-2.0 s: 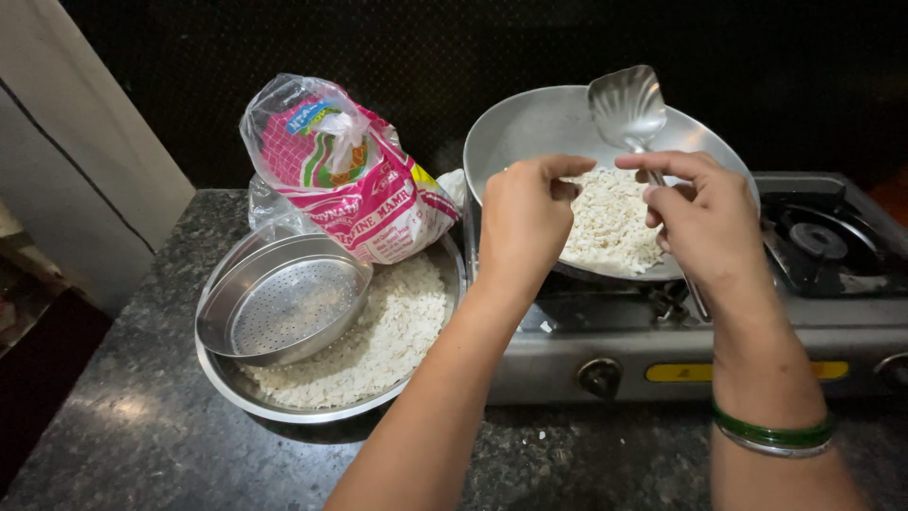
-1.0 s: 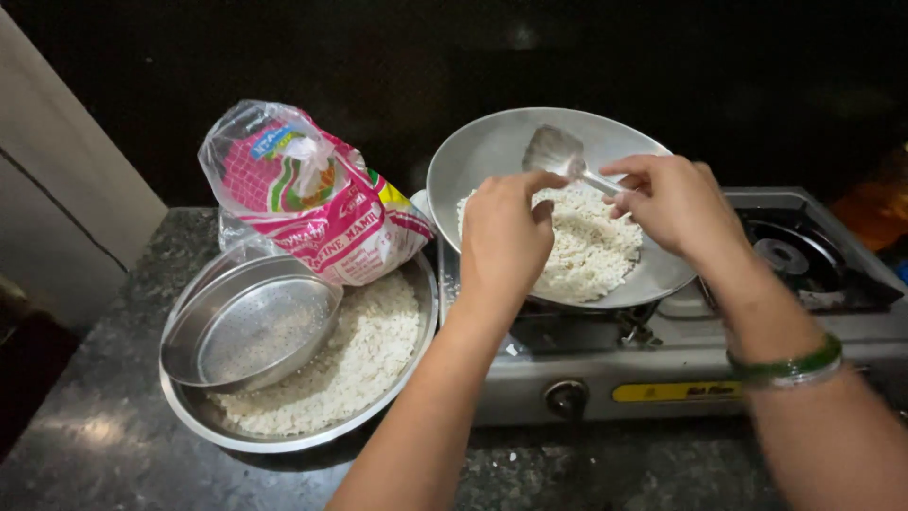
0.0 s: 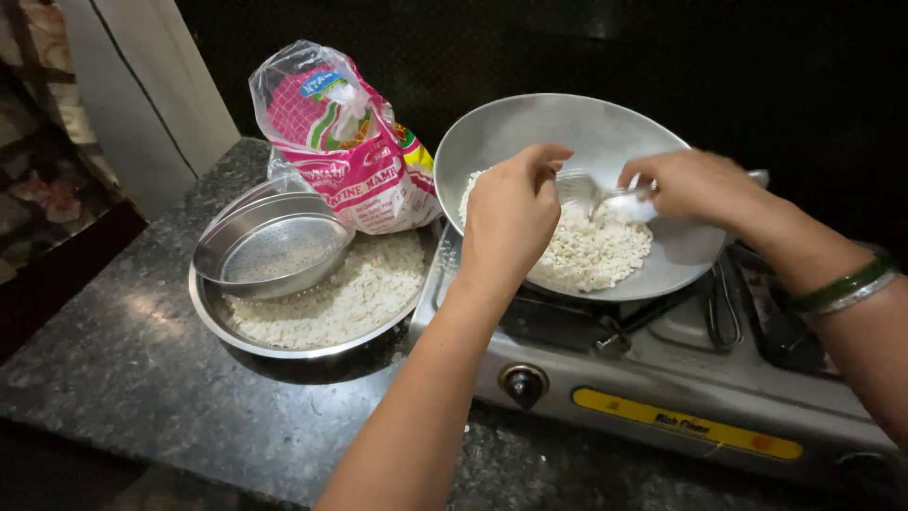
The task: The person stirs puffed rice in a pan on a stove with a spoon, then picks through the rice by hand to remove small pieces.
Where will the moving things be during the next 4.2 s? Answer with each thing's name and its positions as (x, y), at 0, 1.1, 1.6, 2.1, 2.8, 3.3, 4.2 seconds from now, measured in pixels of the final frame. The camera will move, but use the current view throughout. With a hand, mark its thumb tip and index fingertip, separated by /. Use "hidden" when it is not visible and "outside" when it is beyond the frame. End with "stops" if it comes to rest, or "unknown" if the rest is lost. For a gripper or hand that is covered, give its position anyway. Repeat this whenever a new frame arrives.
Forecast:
steel spatula spoon: (624, 194) (610, 249) (636, 193) (663, 148) (642, 149) (628, 198) (606, 209)
left hand: (545, 171)/(563, 149) (521, 165)/(542, 149) (526, 167)/(547, 151) (512, 161)/(537, 143) (511, 166)/(538, 145) (518, 163)/(544, 145) (520, 161)/(549, 144)
right hand: (646, 205)/(626, 191) (619, 243)/(620, 262) (648, 200)/(639, 191) (670, 163)/(655, 141) (659, 173)/(640, 139) (658, 195)/(616, 191) (610, 205)/(608, 231)

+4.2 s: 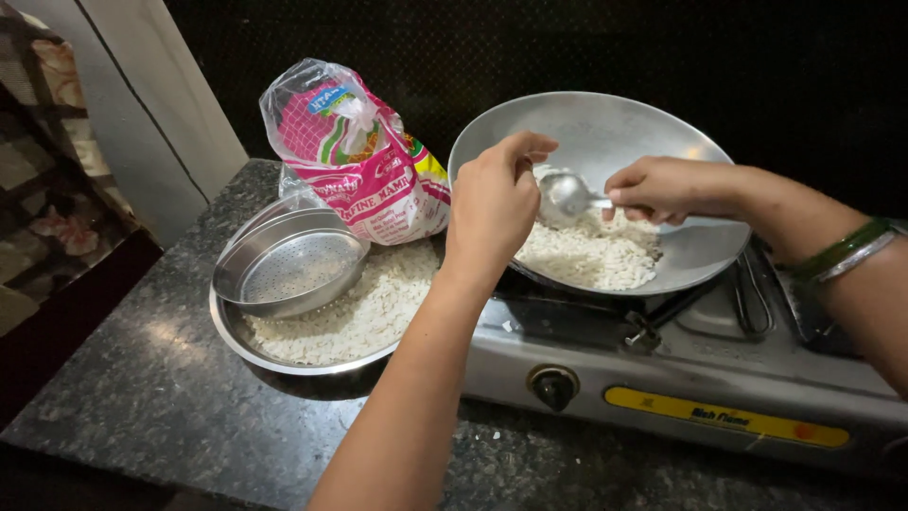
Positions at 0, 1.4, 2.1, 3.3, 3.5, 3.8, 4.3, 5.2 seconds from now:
steel spatula spoon: (607, 203) (633, 156) (641, 165) (643, 238) (659, 201) (615, 196) (622, 162) (626, 202)
right hand: (611, 199)/(610, 225) (654, 175)/(630, 157) (656, 184)/(638, 165) (655, 233)/(655, 241) (672, 202)/(664, 203) (616, 205)/(605, 198) (641, 166)/(609, 159) (632, 217)/(609, 204)

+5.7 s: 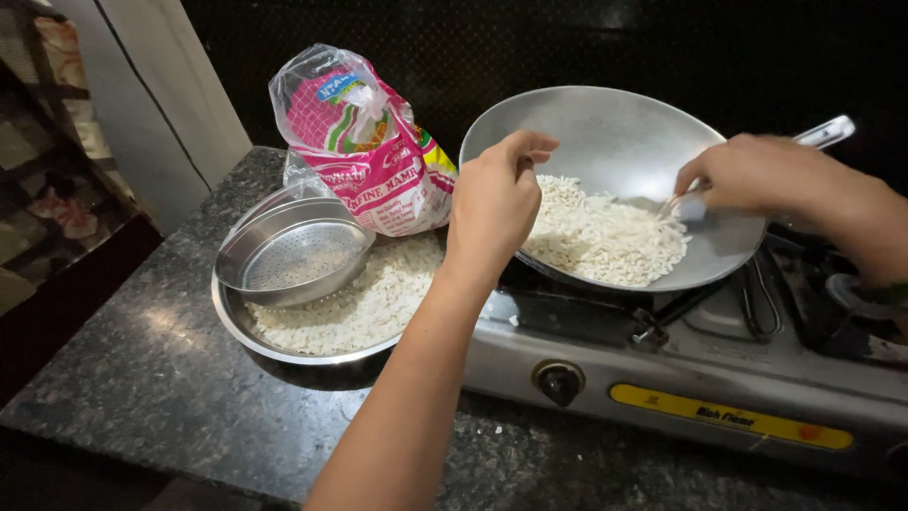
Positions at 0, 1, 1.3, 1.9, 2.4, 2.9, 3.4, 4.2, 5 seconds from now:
steel spatula spoon: (684, 196) (669, 229) (631, 179) (628, 151) (644, 137) (630, 221) (610, 204) (613, 182) (607, 194)
right hand: (692, 217)/(684, 194) (679, 225)/(688, 229) (638, 188)/(630, 184) (649, 171)/(630, 152) (672, 147)/(643, 131) (636, 238)/(623, 233) (603, 195)/(608, 227) (614, 196)/(601, 186) (620, 197)/(592, 197)

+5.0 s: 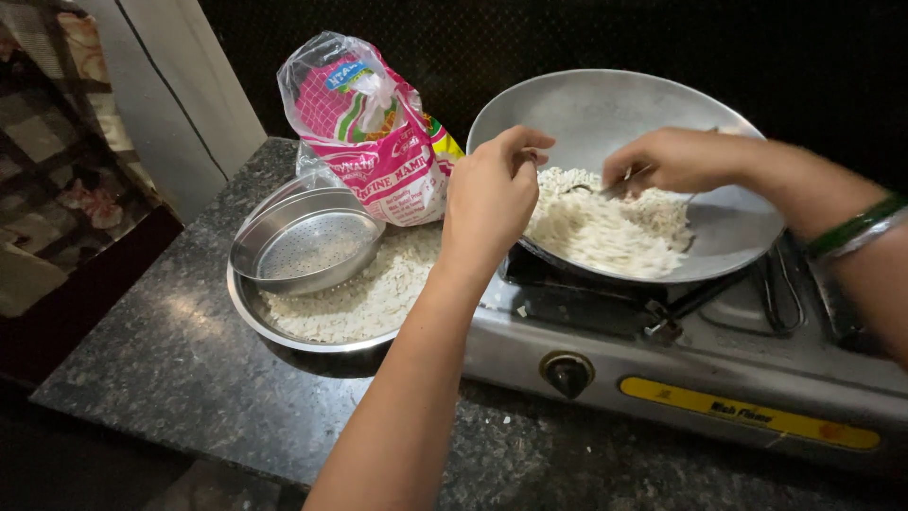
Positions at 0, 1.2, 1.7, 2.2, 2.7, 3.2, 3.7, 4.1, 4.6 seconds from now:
steel spatula spoon: (619, 186) (614, 203) (677, 179) (680, 128) (624, 176) (680, 203) (649, 163) (676, 204) (702, 192)
left hand: (525, 155)/(543, 141) (537, 154)/(549, 139) (539, 160)/(546, 142) (529, 156)/(543, 141) (521, 158)/(535, 142) (526, 162)/(540, 143) (530, 162)/(544, 146) (572, 175)/(576, 167) (572, 232)/(569, 219)
right hand: (633, 189)/(603, 189) (611, 193)/(598, 204) (681, 180)/(687, 171) (713, 135)/(678, 119) (635, 182)/(608, 172) (690, 211)/(658, 201) (648, 159)/(638, 174) (698, 217)/(673, 194) (715, 207)/(688, 187)

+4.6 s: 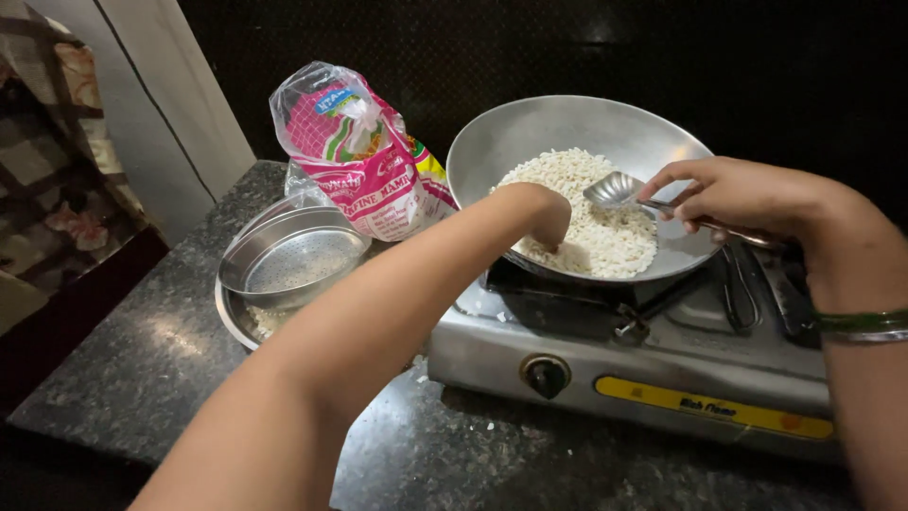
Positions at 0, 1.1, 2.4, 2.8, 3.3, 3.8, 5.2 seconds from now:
steel spatula spoon: (661, 207) (624, 145) (630, 141) (630, 143) (638, 154) (630, 153) (608, 138)
left hand: (549, 247)/(546, 235) (589, 177)/(592, 186) (595, 170)/(588, 185) (589, 175)/(587, 186) (588, 190)/(580, 179) (590, 181)/(582, 184) (562, 170)/(551, 169)
right hand: (673, 220)/(649, 203) (596, 200)/(602, 171) (604, 186)/(612, 174) (606, 187)/(611, 173) (603, 198)/(616, 181) (600, 204)/(609, 178) (639, 169)/(621, 142)

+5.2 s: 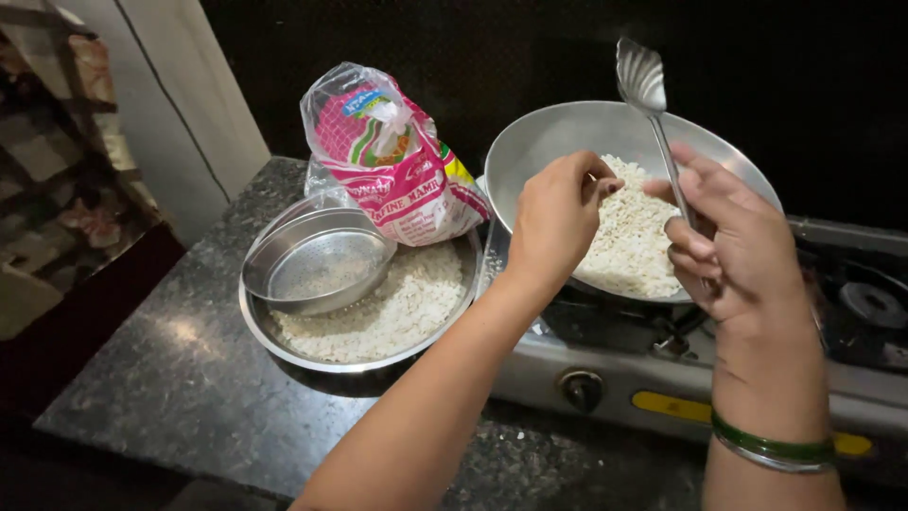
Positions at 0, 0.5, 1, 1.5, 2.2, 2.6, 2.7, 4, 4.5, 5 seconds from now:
steel spatula spoon: (663, 145) (685, 151) (667, 158) (666, 158) (689, 172) (679, 174) (667, 182) (631, 235) (599, 219) (668, 194)
left hand: (613, 177)/(600, 175) (608, 195)/(606, 194) (607, 188)/(578, 190) (633, 179)/(594, 186) (632, 205)/(649, 192) (613, 171)/(636, 137) (589, 181)/(615, 128) (478, 112)/(537, 123) (469, 111)/(523, 121) (470, 110)/(524, 121)
right hand: (697, 179)/(674, 149) (684, 194)/(673, 158) (677, 198)/(655, 193) (686, 200)/(665, 191) (718, 211)/(698, 185) (713, 208)/(708, 185) (708, 204)/(702, 184) (655, 240)/(649, 239) (628, 208)/(622, 219) (698, 202)/(682, 188)

